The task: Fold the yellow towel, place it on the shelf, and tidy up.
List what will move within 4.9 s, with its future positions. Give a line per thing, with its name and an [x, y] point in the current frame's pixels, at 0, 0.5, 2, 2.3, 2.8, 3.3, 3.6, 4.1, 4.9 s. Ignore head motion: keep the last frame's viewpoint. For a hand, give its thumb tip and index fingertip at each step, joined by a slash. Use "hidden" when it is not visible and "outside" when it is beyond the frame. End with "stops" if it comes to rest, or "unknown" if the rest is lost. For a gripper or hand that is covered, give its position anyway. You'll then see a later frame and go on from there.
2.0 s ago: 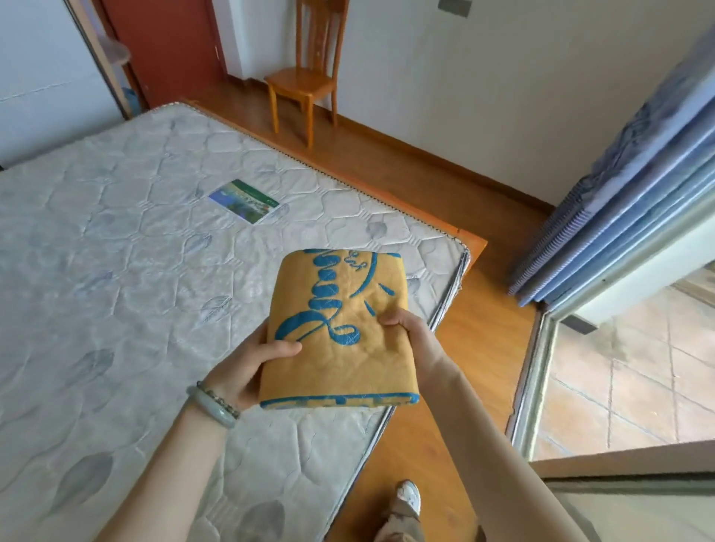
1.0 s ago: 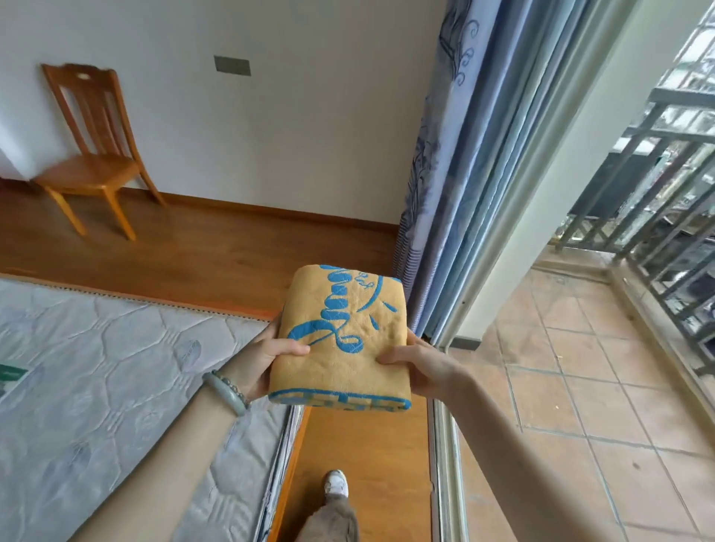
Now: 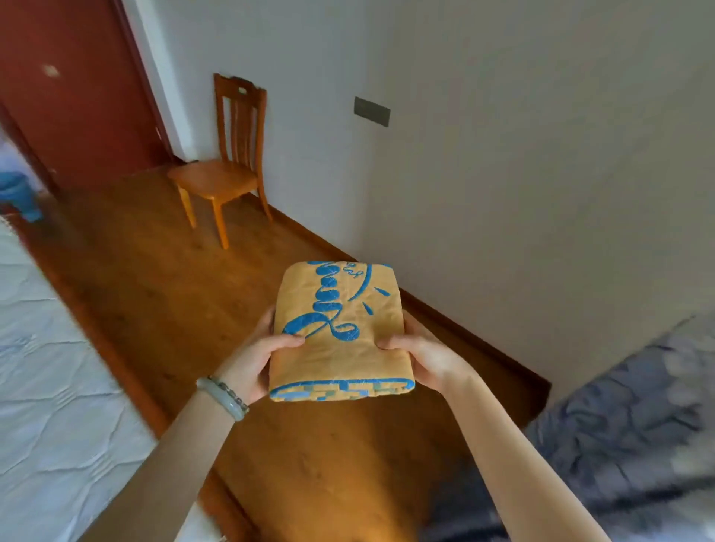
yellow towel with blue lettering: [340, 330] [269, 216] [72, 54] [35, 40] outside outside outside outside outside
left hand: [307, 346]/[301, 302] [247, 222]/[237, 210] [57, 60]/[50, 57] [23, 45]/[15, 43] outside outside outside outside outside
right hand: [375, 345]/[367, 311] [294, 218]/[287, 205] [89, 56]/[84, 58] [52, 42]/[47, 43] [2, 15]/outside outside outside outside outside

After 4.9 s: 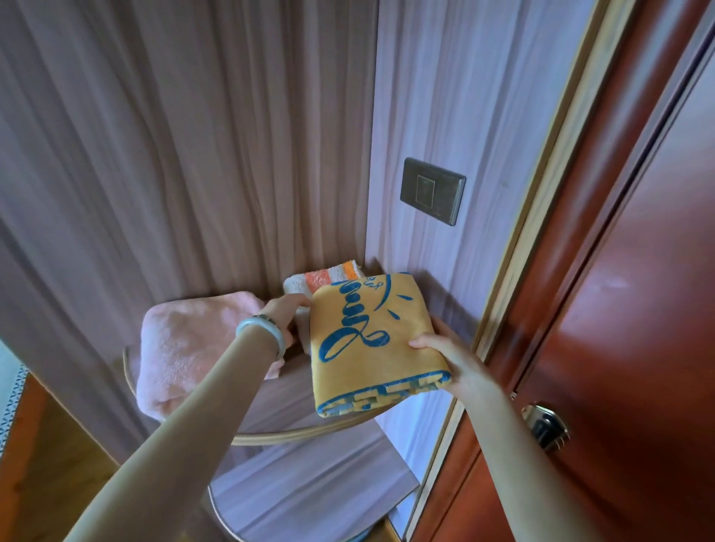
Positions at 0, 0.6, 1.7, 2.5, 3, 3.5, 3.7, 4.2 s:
yellow towel with blue lettering: [374, 341] [386, 321] [341, 379] stops
white and orange striped towel: [321, 283] [289, 254] [335, 294] [336, 322] [305, 333] stops
pink towel: [195, 346] [195, 346] [195, 346] [195, 346] [214, 345] [193, 330] [203, 293] [344, 273]
left hand: [312, 301]/[307, 308] [282, 237]/[281, 247] [306, 289]/[300, 279] [342, 315]/[336, 290] [182, 326]/[150, 321] [150, 312]/[154, 337] [147, 276]/[164, 294] [307, 250]/[326, 266]
right hand: [406, 347]/[402, 314] [426, 330]/[417, 299] [381, 307]/[379, 262] [355, 318]/[362, 294] [244, 310]/[256, 317] [208, 313]/[230, 314] [228, 264]/[233, 276] [378, 252]/[384, 266]

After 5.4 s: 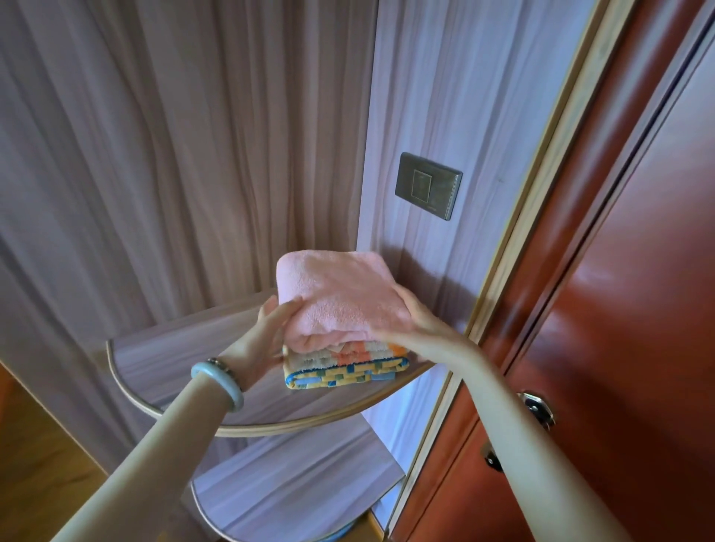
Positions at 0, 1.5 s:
yellow towel with blue lettering: [345, 373] [351, 324]
white and orange striped towel: [345, 354] [347, 307]
pink towel: [338, 297] [345, 253]
left hand: [306, 295]/[299, 295] [331, 260]/[335, 242]
right hand: [365, 330]/[385, 279] [358, 258]/[365, 246]

